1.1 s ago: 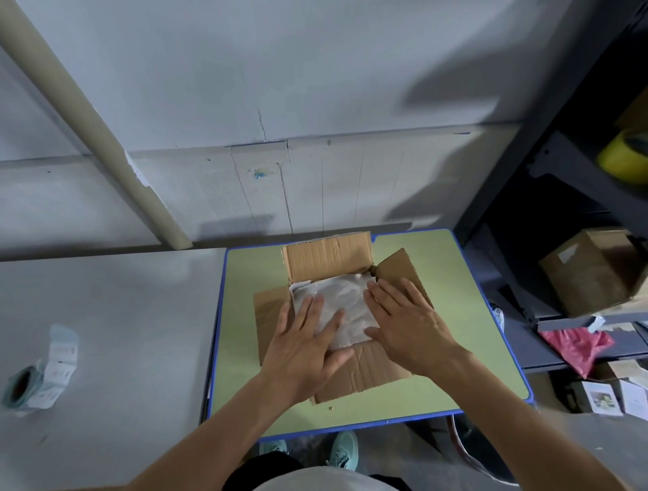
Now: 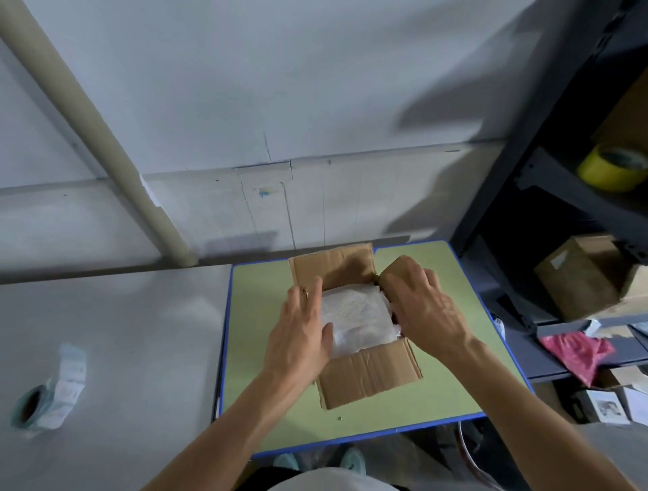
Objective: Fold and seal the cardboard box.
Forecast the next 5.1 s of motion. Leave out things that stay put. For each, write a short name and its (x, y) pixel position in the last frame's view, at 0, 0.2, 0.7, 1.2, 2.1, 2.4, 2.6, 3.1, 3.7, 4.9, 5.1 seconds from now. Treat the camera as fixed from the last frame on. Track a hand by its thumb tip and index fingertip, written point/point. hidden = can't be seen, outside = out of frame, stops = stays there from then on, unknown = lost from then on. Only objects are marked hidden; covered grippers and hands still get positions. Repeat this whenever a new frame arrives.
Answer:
brown cardboard box: (352, 326) (353, 326) (347, 325) (341, 320) (336, 320) (338, 319) (339, 318) (338, 317) (337, 319) (328, 308) (350, 307)
left hand: (332, 323)/(316, 274) (353, 327)/(329, 282) (350, 343)/(333, 311) (345, 347)/(325, 303) (311, 341)/(309, 322) (314, 320)/(310, 303) (322, 320)/(307, 263) (323, 318)/(322, 236) (340, 356)/(322, 301) (336, 342)/(329, 274) (357, 339)/(350, 273)
right hand: (400, 317)/(389, 289) (399, 312)/(384, 276) (365, 323)/(369, 291) (361, 334)/(365, 306) (374, 345)/(372, 313) (379, 320)/(376, 301) (376, 321)/(374, 302) (376, 320)/(385, 284) (376, 311)/(386, 293) (342, 337)/(338, 271) (360, 338)/(360, 271)

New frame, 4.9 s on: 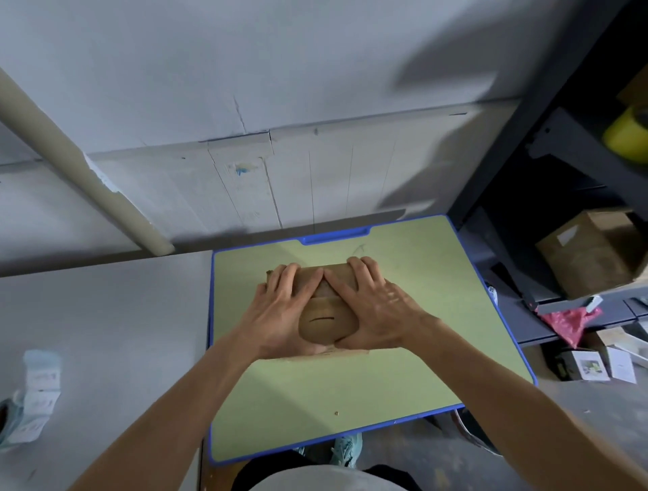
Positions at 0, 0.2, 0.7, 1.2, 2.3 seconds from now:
brown cardboard box: (320, 309) (344, 307) (327, 306) (328, 305) (327, 282)
left hand: (330, 346)/(320, 268) (354, 342)/(344, 266) (337, 341)/(326, 266) (328, 341)/(322, 267) (332, 300)/(316, 243)
right hand: (337, 341)/(330, 266) (356, 341)/(355, 264) (340, 340)/(337, 263) (347, 336)/(339, 261) (342, 300)/(347, 237)

